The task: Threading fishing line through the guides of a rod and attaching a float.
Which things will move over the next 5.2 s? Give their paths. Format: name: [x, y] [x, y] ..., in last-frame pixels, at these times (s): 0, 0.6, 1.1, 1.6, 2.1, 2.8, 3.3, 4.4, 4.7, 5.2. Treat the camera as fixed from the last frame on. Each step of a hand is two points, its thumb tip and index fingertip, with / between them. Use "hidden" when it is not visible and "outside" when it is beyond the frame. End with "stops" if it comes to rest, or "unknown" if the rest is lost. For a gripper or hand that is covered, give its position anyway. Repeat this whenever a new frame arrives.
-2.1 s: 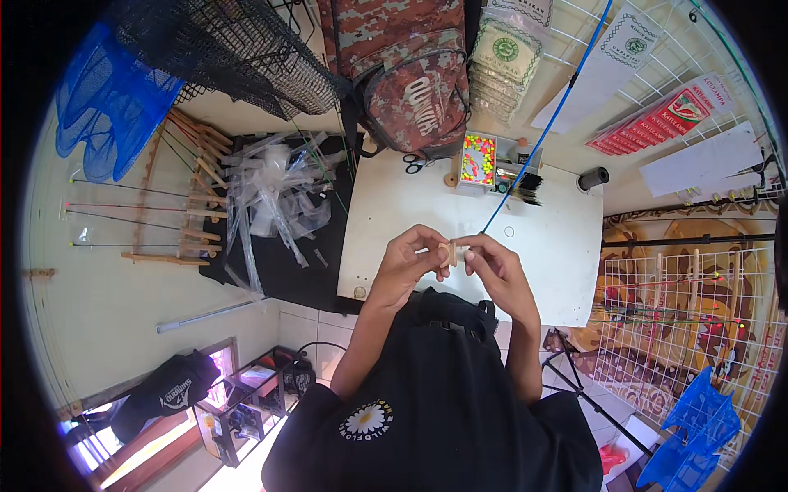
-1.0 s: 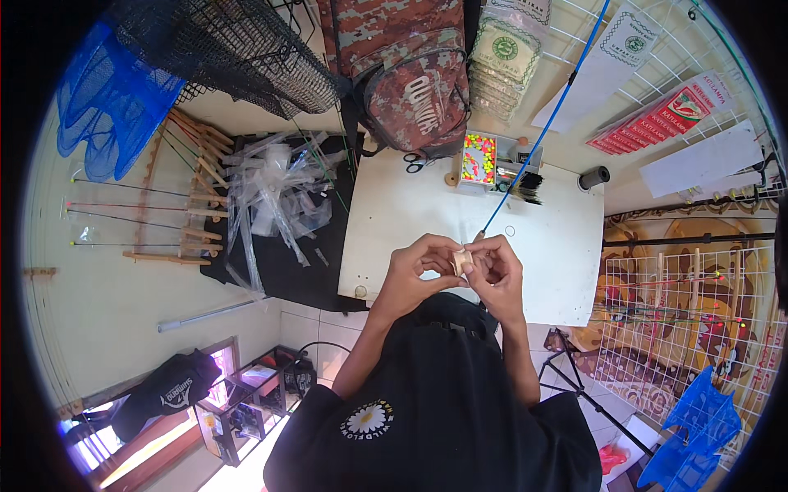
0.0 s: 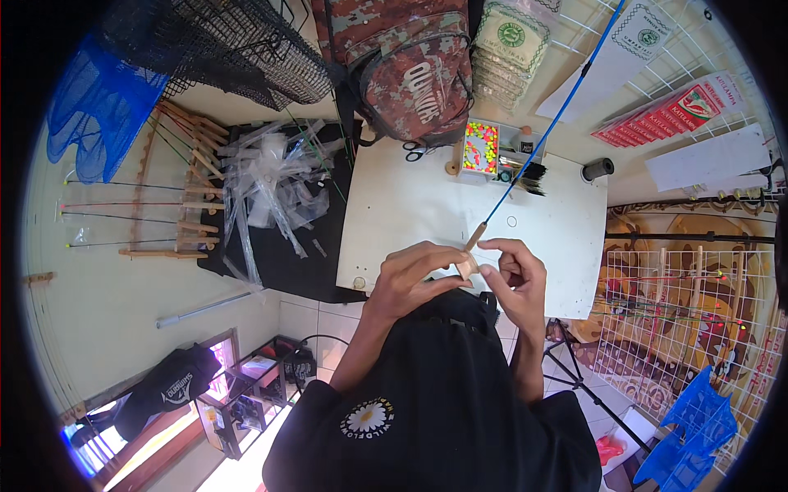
small wooden spool of fishing line: [467, 266] [453, 245] [462, 246] [478, 270] [473, 259] [471, 249] [482, 253] [489, 266] [481, 252] [484, 250]
left hand: [463, 284]/[464, 255] [456, 263]/[447, 236] [462, 261]/[456, 231] [478, 288]/[477, 260] [476, 276]/[472, 249] [470, 260]/[465, 235] [482, 266]/[479, 239] [488, 283]/[486, 256] [485, 267]/[479, 242] [480, 266]/[481, 238]
right hand: [479, 270]/[483, 245] [499, 252]/[502, 250] [476, 269]/[472, 266] [481, 232]/[490, 235] [480, 241]/[487, 240] [482, 270]/[478, 264] [485, 282]/[478, 277] [520, 227]/[508, 233] [500, 258]/[493, 257] [492, 287]/[484, 285]

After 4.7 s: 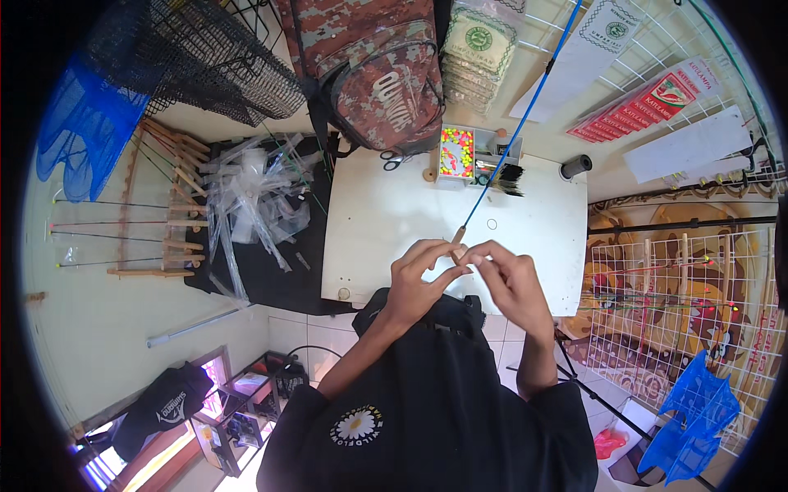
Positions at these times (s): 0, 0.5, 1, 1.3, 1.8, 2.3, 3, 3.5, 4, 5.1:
small wooden spool of fishing line: [461, 255] [462, 253] [478, 262] [478, 275] [479, 288] [475, 285] [470, 274] [469, 274] [470, 274] [472, 280]
left hand: [465, 270]/[457, 246] [460, 269]/[459, 241] [471, 279]/[477, 247] [471, 292]/[482, 265] [471, 307]/[483, 269] [469, 301]/[449, 253] [466, 289]/[439, 242] [465, 289]/[436, 241] [466, 290]/[467, 254] [467, 296]/[467, 268]
right hand: [478, 260]/[472, 259] [472, 289]/[465, 287] [471, 292]/[463, 293] [485, 278]/[479, 279] [491, 271]/[494, 267] [495, 259]/[500, 251] [483, 277]/[491, 267] [489, 278]/[494, 269] [490, 288]/[491, 280] [478, 293]/[473, 293]

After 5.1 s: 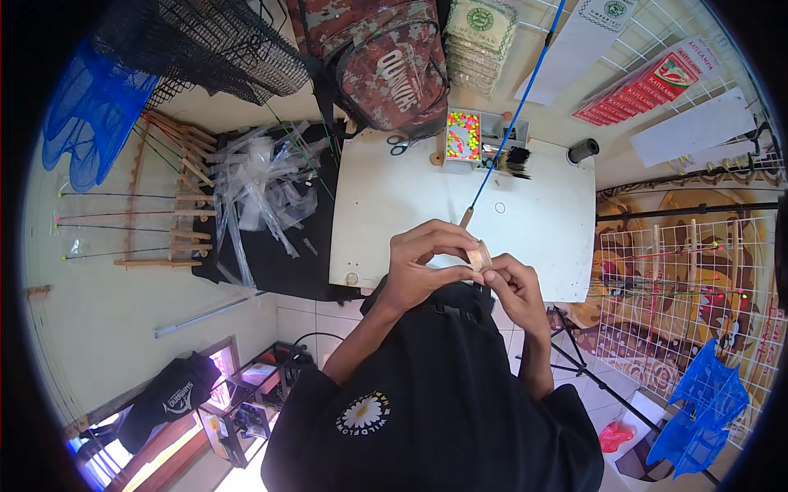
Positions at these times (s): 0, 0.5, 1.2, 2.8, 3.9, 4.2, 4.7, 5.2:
small wooden spool of fishing line: [479, 257] [486, 269] [471, 239] [471, 238] [459, 253] [456, 270] [449, 298] [448, 312]
left hand: [475, 274]/[474, 244] [480, 285]/[487, 259] [469, 255]/[467, 227] [467, 256]/[466, 227] [452, 266]/[456, 237] [450, 281]/[455, 257] [442, 303]/[446, 283] [441, 315]/[444, 294]
right hand: [486, 273]/[481, 273] [494, 242]/[493, 242] [485, 272]/[482, 259] [488, 262]/[490, 258] [455, 291]/[451, 293] [473, 271]/[470, 271] [468, 288]/[466, 290] [461, 296]/[459, 295]

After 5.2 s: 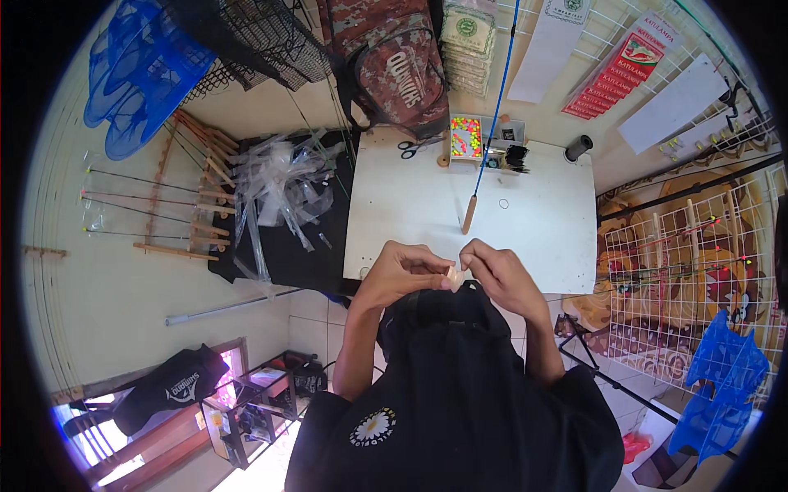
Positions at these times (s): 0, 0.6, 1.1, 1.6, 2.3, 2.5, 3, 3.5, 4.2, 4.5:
small wooden spool of fishing line: [454, 278] [462, 268] [460, 267] [467, 272] [481, 283] [471, 278] [485, 266] [492, 263] [476, 263] [478, 271]
left hand: [447, 280]/[450, 262] [457, 276]/[456, 260] [461, 275]/[459, 260] [466, 278]/[463, 264] [477, 285]/[473, 268] [471, 284]/[465, 270] [481, 270]/[477, 256] [486, 268]/[482, 253] [475, 270]/[470, 255] [474, 274]/[470, 258]
right hand: [466, 263]/[464, 264] [479, 259]/[478, 263] [479, 273]/[477, 274] [487, 270]/[486, 273] [482, 296]/[478, 299] [493, 283]/[490, 286] [500, 297]/[497, 299] [494, 303]/[490, 308] [496, 270]/[497, 272] [490, 256]/[492, 258]

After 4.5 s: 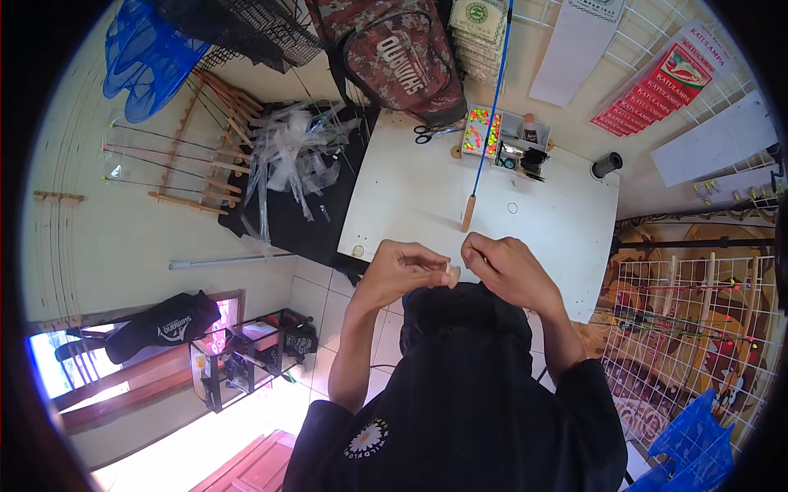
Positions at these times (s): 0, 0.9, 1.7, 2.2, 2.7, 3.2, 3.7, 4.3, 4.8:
small wooden spool of fishing line: [452, 276] [445, 270] [438, 275] [434, 258] [436, 267] [447, 288] [439, 285] [404, 231] [433, 273]
left hand: [445, 278]/[447, 260] [438, 275]/[439, 256] [433, 280]/[434, 261] [430, 275]/[431, 254] [431, 278]/[432, 255] [437, 289]/[439, 270] [433, 295]/[435, 274] [406, 244]/[392, 222] [424, 279]/[429, 253]
right hand: [467, 263]/[471, 265] [463, 264]/[463, 270] [458, 268]/[458, 272] [440, 316]/[444, 314] [435, 324]/[438, 326] [444, 288]/[446, 289] [451, 271]/[454, 269] [442, 312]/[446, 316] [447, 284]/[448, 287]

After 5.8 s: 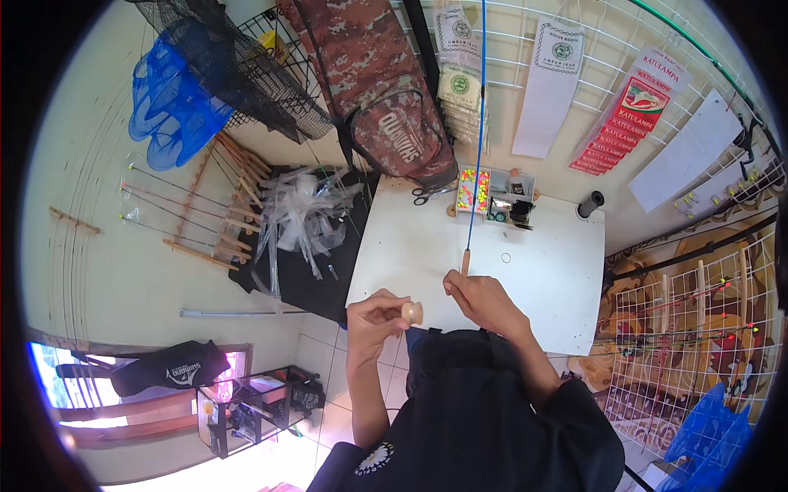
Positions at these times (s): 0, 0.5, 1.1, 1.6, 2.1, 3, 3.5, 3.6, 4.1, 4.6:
small wooden spool of fishing line: [412, 312] [427, 298] [444, 297] [455, 296] [459, 294] [458, 297] [459, 285] [457, 284] [459, 274] [461, 272]
blue fishing rod with wooden handle: [480, 138] [480, 138] [480, 138] [480, 138] [480, 138] [480, 138] [464, 155] stops
left hand: [412, 327]/[407, 302] [427, 308]/[424, 295] [442, 312]/[437, 302] [455, 292]/[455, 293] [455, 288]/[457, 302] [456, 298]/[458, 296] [456, 283]/[458, 280] [454, 279]/[457, 279] [456, 268]/[458, 272] [459, 271]/[458, 264]
right hand: [452, 287]/[452, 286] [437, 316]/[439, 313] [444, 299]/[444, 292] [469, 284]/[464, 274] [457, 303]/[462, 289] [462, 298]/[463, 288] [462, 291]/[464, 280] [462, 288]/[463, 278] [461, 280]/[466, 267] [466, 278]/[468, 266]

